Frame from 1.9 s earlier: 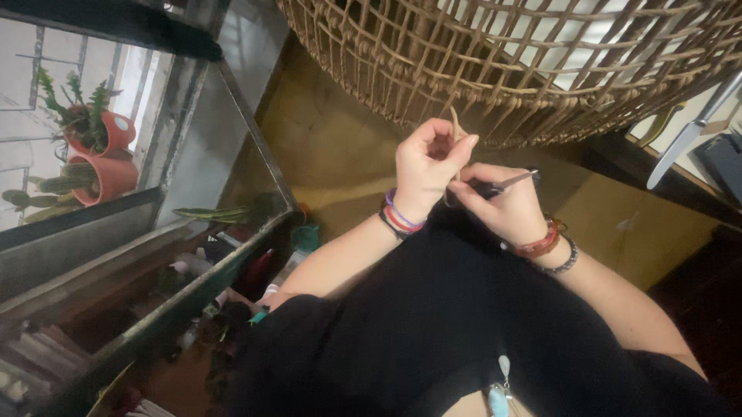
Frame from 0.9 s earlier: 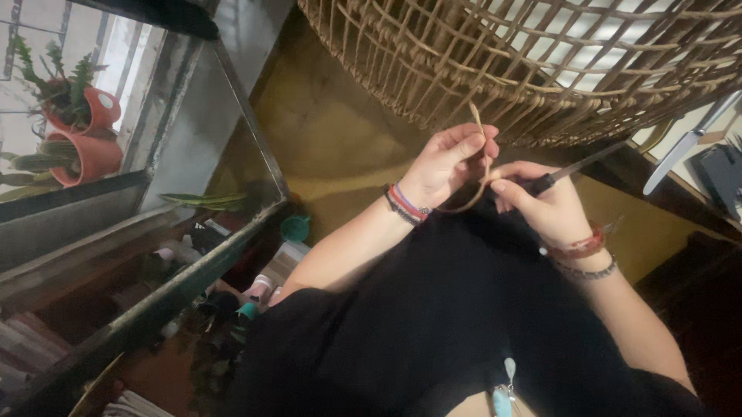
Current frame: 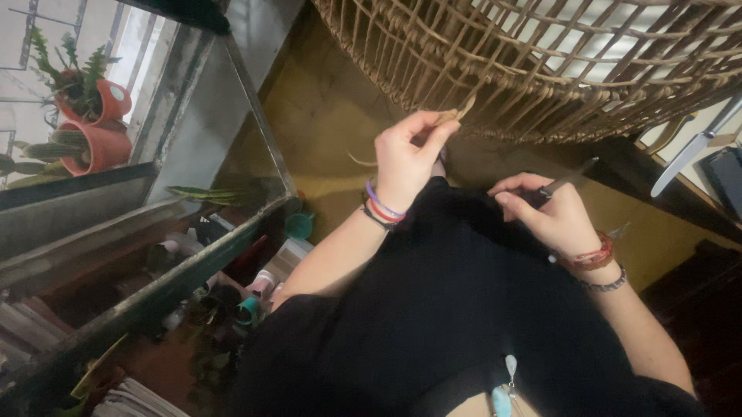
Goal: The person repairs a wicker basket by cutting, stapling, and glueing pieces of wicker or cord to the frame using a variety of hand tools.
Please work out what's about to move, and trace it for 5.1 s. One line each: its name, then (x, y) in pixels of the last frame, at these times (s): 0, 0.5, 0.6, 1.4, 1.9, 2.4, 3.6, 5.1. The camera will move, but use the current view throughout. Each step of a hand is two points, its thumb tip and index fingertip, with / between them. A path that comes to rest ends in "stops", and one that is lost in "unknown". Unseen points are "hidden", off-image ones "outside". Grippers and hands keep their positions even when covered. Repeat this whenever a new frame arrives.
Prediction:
tan paper cord strand: (448, 117) (450, 96) (450, 95) (468, 123) (489, 123) (494, 127) (491, 126) (483, 113)
black-handled scissors: (552, 188) (553, 185) (542, 173) (523, 174) (534, 184) (534, 208) (513, 164) (621, 186)
left hand: (456, 122)/(453, 120) (450, 105)/(425, 58) (447, 105)/(418, 54) (473, 134)/(476, 117) (489, 131)/(489, 124) (482, 132)/(475, 142) (479, 130)/(469, 140) (588, 166)/(586, 160)
right hand: (499, 198)/(495, 191) (512, 198)/(515, 199) (523, 196)/(516, 190) (513, 201)/(506, 191) (559, 207)/(518, 189) (551, 242)/(532, 210) (512, 205)/(509, 175) (595, 233)/(605, 190)

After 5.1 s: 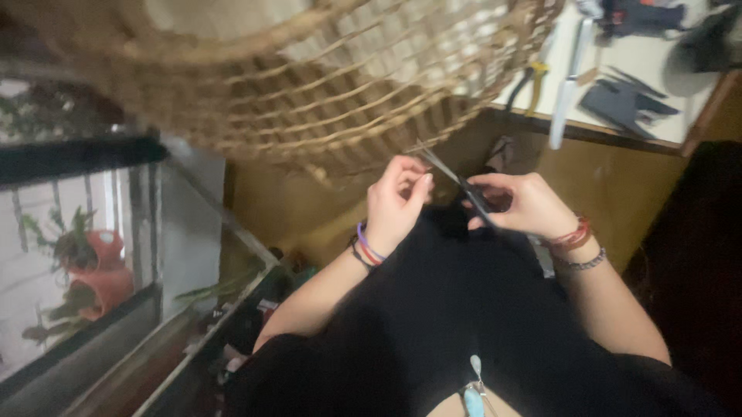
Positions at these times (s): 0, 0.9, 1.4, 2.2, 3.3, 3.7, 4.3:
tan paper cord strand: (318, 175) hidden hidden hidden (316, 185) (287, 200) (265, 205)
black-handled scissors: (461, 183) (564, 37) (558, 37) (538, 106) hidden hidden hidden
black hot glue gun: (641, 16) (641, 16) outside (739, 22) (403, 200) (334, 200) (333, 192)
left hand: (427, 178)/(422, 174) (565, 77)/(561, 32) (554, 78)/(554, 41) (413, 194)/(420, 179) (314, 194)/(326, 189) (287, 210)/(279, 193) (265, 217)/(232, 194)
right hand: (465, 228)/(465, 185) (652, 5)/outside (632, 12)/outside (731, 50)/(660, 30) (430, 202)/(433, 174) (366, 213)/(375, 186) (359, 208)/(370, 171)

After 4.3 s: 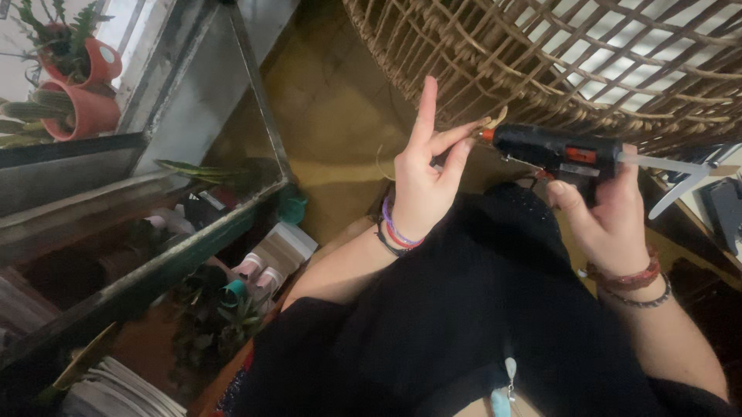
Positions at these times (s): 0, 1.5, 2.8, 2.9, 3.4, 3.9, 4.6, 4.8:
black hot glue gun: (561, 153) (557, 152) (571, 146) (572, 146) (629, 145) (720, 164) outside outside
left hand: (468, 139)/(447, 91) (471, 143)/(439, 86) (474, 142)/(449, 86) (473, 141)/(449, 85) (479, 140)/(449, 86) (486, 128)/(462, 84) (661, 194)/(678, 181) outside
right hand: (557, 184)/(595, 151) (549, 180)/(582, 150) (566, 179)/(613, 145) (566, 180)/(613, 144) (603, 176)/(646, 158) (686, 206)/(689, 180) outside outside

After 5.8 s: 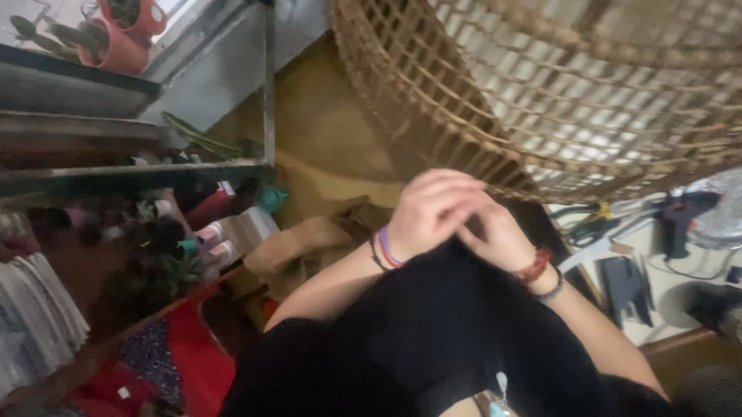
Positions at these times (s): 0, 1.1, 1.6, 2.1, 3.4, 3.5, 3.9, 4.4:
tan paper cord strand: hidden (381, 165) (393, 172) (399, 173) (399, 159) (399, 160) (391, 159) (394, 164)
left hand: (475, 204)/(483, 199) (391, 146)/(416, 153) (392, 140)/(415, 142) (409, 151)/(421, 153) (407, 142)/(402, 151) (409, 140)/(402, 149) (412, 129)/(399, 150) (400, 133)/(417, 142)
right hand: (452, 226)/(452, 212) (381, 164)/(372, 169) (389, 172)/(380, 178) (390, 172)/(381, 180) (395, 170)/(388, 175) (396, 170)/(388, 175) (390, 171)/(387, 170) (392, 172)/(384, 177)

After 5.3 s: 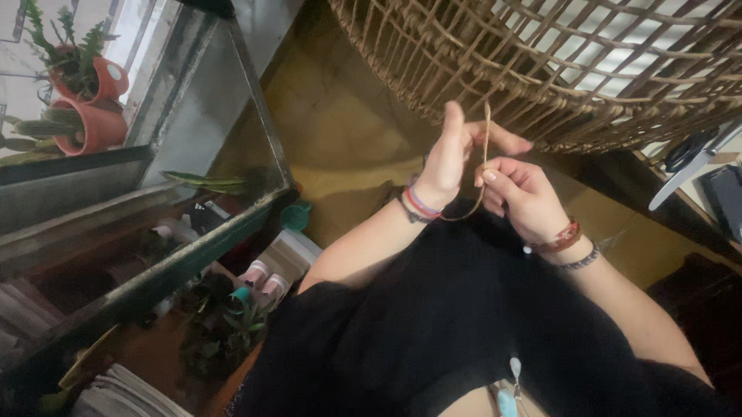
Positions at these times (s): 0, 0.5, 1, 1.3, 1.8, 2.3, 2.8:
tan paper cord strand: (485, 166) (487, 165) (497, 164) (495, 154) (504, 153) stops
left hand: (458, 102)/(515, 148) (504, 146)/(522, 148) (477, 158)/(514, 145) (503, 143)/(501, 151) (492, 157)/(472, 186) (498, 123)/(514, 136) (520, 139)/(531, 149)
right hand: (483, 171)/(481, 184) (489, 170)/(486, 180) (497, 170)/(489, 180) (495, 166)/(490, 171) (506, 166)/(505, 165) (504, 168)/(508, 168) (507, 166)/(513, 169)

